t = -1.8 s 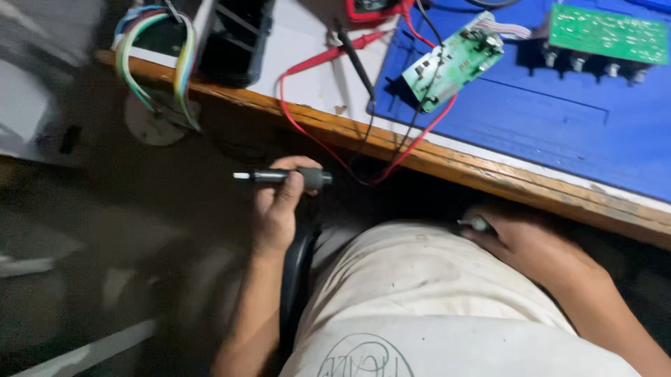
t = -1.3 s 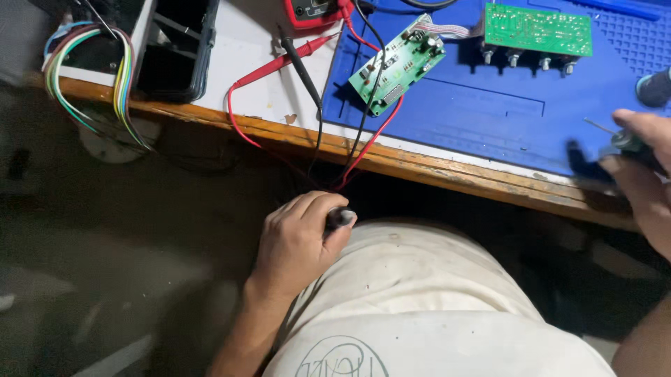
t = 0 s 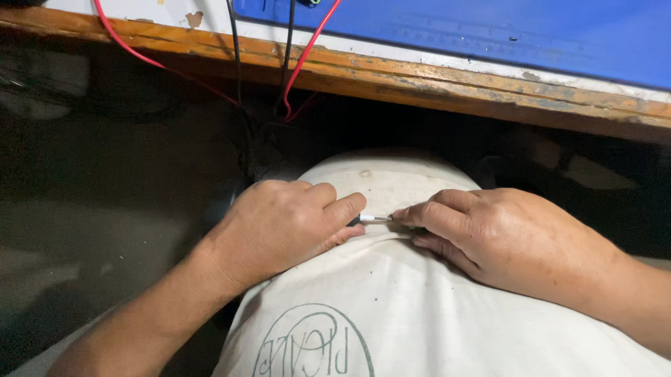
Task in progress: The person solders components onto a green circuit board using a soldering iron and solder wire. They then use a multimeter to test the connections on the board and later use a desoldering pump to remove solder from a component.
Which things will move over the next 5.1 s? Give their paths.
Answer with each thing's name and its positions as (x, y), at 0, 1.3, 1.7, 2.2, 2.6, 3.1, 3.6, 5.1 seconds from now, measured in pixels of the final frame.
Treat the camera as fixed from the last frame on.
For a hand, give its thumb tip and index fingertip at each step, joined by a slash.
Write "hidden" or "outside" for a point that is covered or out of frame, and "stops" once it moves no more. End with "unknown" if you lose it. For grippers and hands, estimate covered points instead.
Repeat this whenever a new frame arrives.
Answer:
left hand: (363, 241)/(344, 219) (363, 241)/(362, 214) (366, 239)/(366, 209) (362, 240)/(363, 212) (368, 245)/(352, 220) (366, 248)/(362, 222) (362, 239)/(367, 212) (372, 238)/(356, 215)
right hand: (419, 251)/(403, 225) (429, 253)/(411, 228) (445, 252)/(404, 228) (428, 252)/(407, 223) (402, 254)/(392, 216) (423, 255)/(408, 228) (432, 250)/(419, 221) (415, 249)/(404, 214)

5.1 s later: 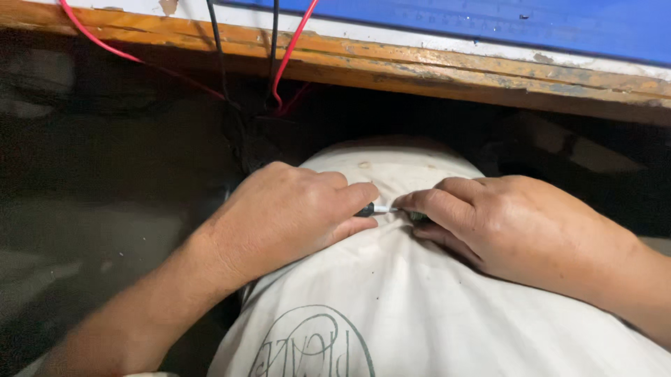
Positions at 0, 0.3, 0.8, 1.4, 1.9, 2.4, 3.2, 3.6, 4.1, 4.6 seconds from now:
black desoldering pump barrel with white nozzle: (364, 210) (326, 194) (25, 227) (106, 227) (110, 233) (150, 195) (188, 187) (182, 189) (194, 190) outside
green pump plunger with metal rod: (417, 216) (415, 200) (428, 164) (424, 170) (417, 175) (413, 178) (418, 175) (416, 175) (415, 173) (436, 171)
left hand: (373, 235)/(356, 210) (336, 219)/(321, 200) (32, 205)/(60, 212) (116, 238)/(139, 209) (124, 236)/(145, 217) (111, 182)/(160, 164) (153, 169)/(204, 200) (148, 172)/(199, 194) (146, 160)/(212, 196) unknown
right hand: (419, 245)/(407, 208) (424, 235)/(414, 197) (432, 191)/(424, 156) (424, 194)/(415, 161) (421, 197)/(411, 165) (419, 209)/(410, 169) (421, 206)/(410, 166) stops

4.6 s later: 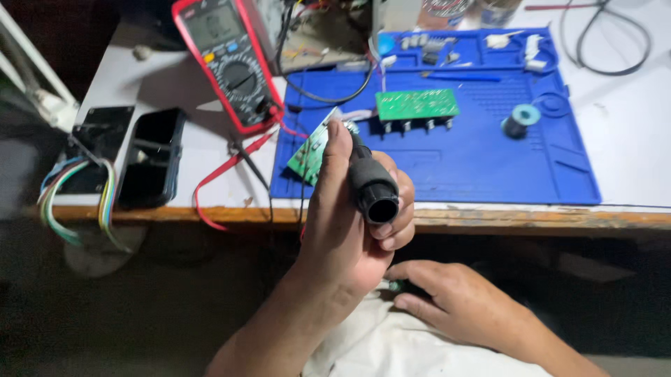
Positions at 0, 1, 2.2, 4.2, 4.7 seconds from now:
black desoldering pump barrel with white nozzle: (369, 180) (433, 135) (382, 230) hidden hidden
green pump plunger with metal rod: (401, 286) (413, 274) (431, 260) (451, 252) (496, 249)
left hand: (333, 126)/(381, 197) (415, 88)/(450, 143) (404, 238)/(397, 228) unknown
right hand: (397, 311)/(385, 284) (408, 295)/(398, 273) (420, 283)/(418, 248) (442, 273)/(434, 238) (490, 269)/(476, 239)

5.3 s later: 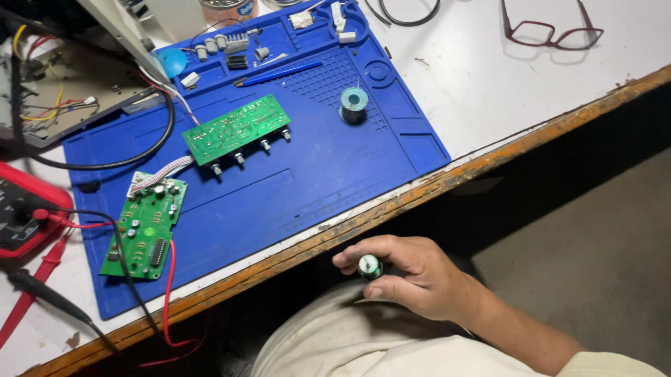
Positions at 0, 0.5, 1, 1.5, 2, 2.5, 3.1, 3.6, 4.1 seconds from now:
black desoldering pump barrel with white nozzle: hidden (197, 212) (237, 201) stops
green pump plunger with metal rod: (370, 267) (355, 195) (344, 178) (328, 187) (312, 185) (303, 188) (304, 191) (310, 190) (315, 182)
left hand: outside (319, 226)/(287, 181) (360, 206)/(335, 156) (337, 208)/(318, 164) (324, 206)/(305, 163) (322, 204)/(305, 168) (325, 208)/(310, 171) (327, 208)/(312, 173) (331, 197)/(315, 164)
right hand: (366, 295)/(348, 262) (351, 219)/(352, 185) (348, 191)/(340, 170) (320, 18)/(319, 8) (329, 7)/(345, 9) (315, 20)/(323, 12) outside (317, 21)/(321, 26) (319, 10)/(324, 19)

